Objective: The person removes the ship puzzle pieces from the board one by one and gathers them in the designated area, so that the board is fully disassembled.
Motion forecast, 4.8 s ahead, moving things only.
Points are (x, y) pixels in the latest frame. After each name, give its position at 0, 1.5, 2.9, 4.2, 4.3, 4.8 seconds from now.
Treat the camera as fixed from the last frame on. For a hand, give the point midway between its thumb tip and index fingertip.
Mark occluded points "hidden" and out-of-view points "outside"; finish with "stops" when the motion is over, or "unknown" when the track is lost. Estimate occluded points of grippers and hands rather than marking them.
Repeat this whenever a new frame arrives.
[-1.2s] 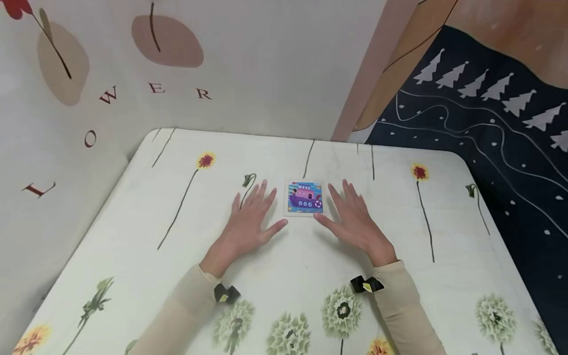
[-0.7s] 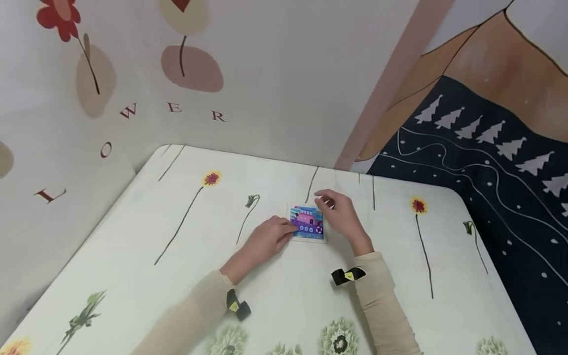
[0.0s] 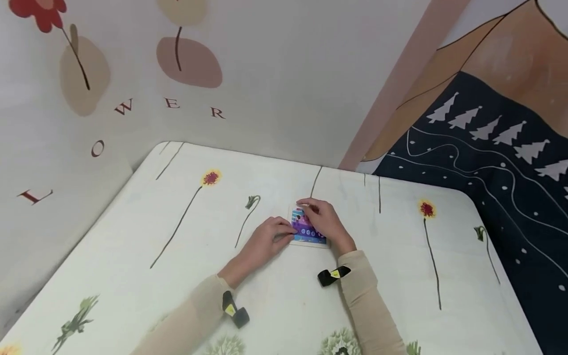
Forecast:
light blue corner puzzle piece with dark funnel: (297, 214) (298, 211) (300, 210) (337, 204) (344, 208) (353, 219)
right hand: (292, 206) (292, 206) (290, 205) (330, 198) (338, 201) (347, 213)

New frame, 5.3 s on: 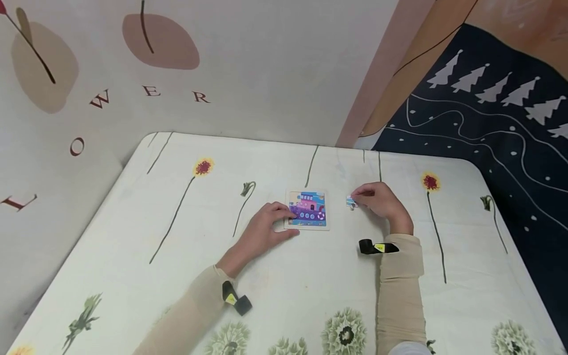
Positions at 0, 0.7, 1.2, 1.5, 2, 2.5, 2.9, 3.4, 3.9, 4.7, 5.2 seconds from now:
right hand: (346, 197) (344, 194) (299, 191) (291, 195) (291, 196) (295, 195) (296, 195) (296, 192) (298, 194) (305, 194) (305, 193)

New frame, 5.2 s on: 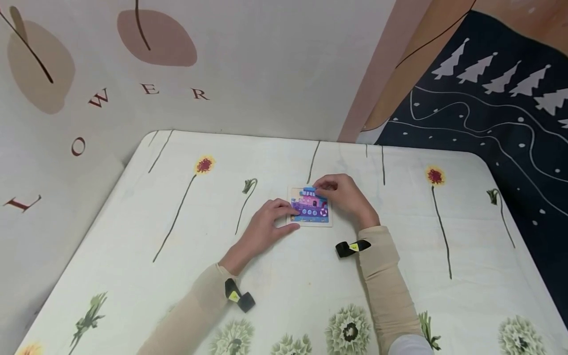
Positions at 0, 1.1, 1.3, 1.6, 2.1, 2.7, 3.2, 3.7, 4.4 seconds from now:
blue puzzle piece with ship cabin windows: (308, 192) (310, 192) (310, 192) (309, 192) (310, 192) (310, 193) (311, 188) (322, 180) (385, 200)
left hand: (291, 221) (304, 215) stops
right hand: (307, 190) (307, 190) (307, 191) (306, 190) (308, 190) (307, 191) (306, 186) (321, 177) (386, 198)

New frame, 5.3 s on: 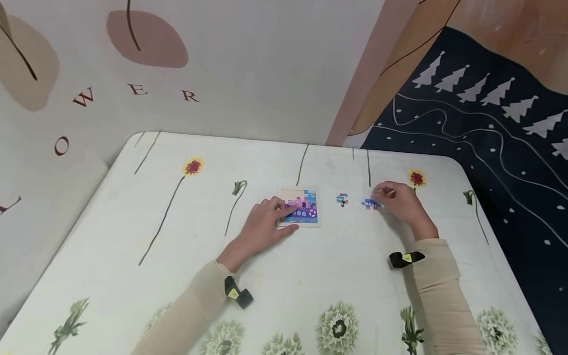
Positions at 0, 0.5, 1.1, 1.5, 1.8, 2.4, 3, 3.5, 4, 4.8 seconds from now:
blue sky corner puzzle piece: (311, 195) (311, 195) (311, 197) (310, 198) (310, 197) (311, 195) (311, 194) (310, 194) (310, 194) (379, 194)
right hand: (365, 195) (300, 197) (298, 199) (298, 199) (299, 200) (299, 196) (299, 196) (303, 192) (304, 192) (375, 193)

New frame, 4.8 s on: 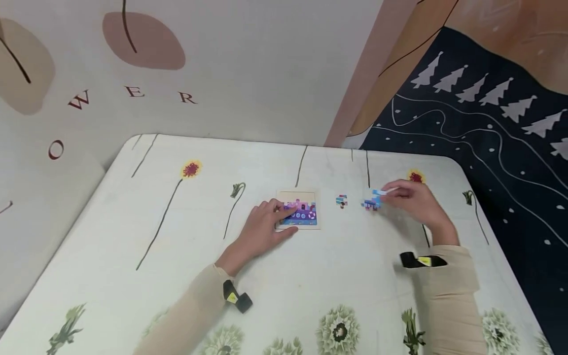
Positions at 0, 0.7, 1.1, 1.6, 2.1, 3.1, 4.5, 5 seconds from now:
blue sky corner puzzle piece: (378, 195) (398, 208) stops
right hand: (374, 194) (394, 206) (392, 204) (293, 187) (280, 196) (278, 200) stops

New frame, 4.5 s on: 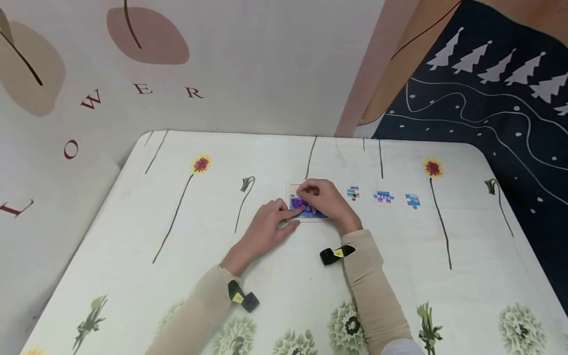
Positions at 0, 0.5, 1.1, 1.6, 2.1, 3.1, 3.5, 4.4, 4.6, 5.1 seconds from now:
purple ship bow puzzle piece: (296, 201) (297, 201) (297, 199) (311, 196) (359, 213) (355, 215) (354, 215) hidden hidden hidden
right hand: (290, 193) (290, 197) (292, 195) (309, 191) (356, 209) (350, 212) (348, 209) (298, 198) stops

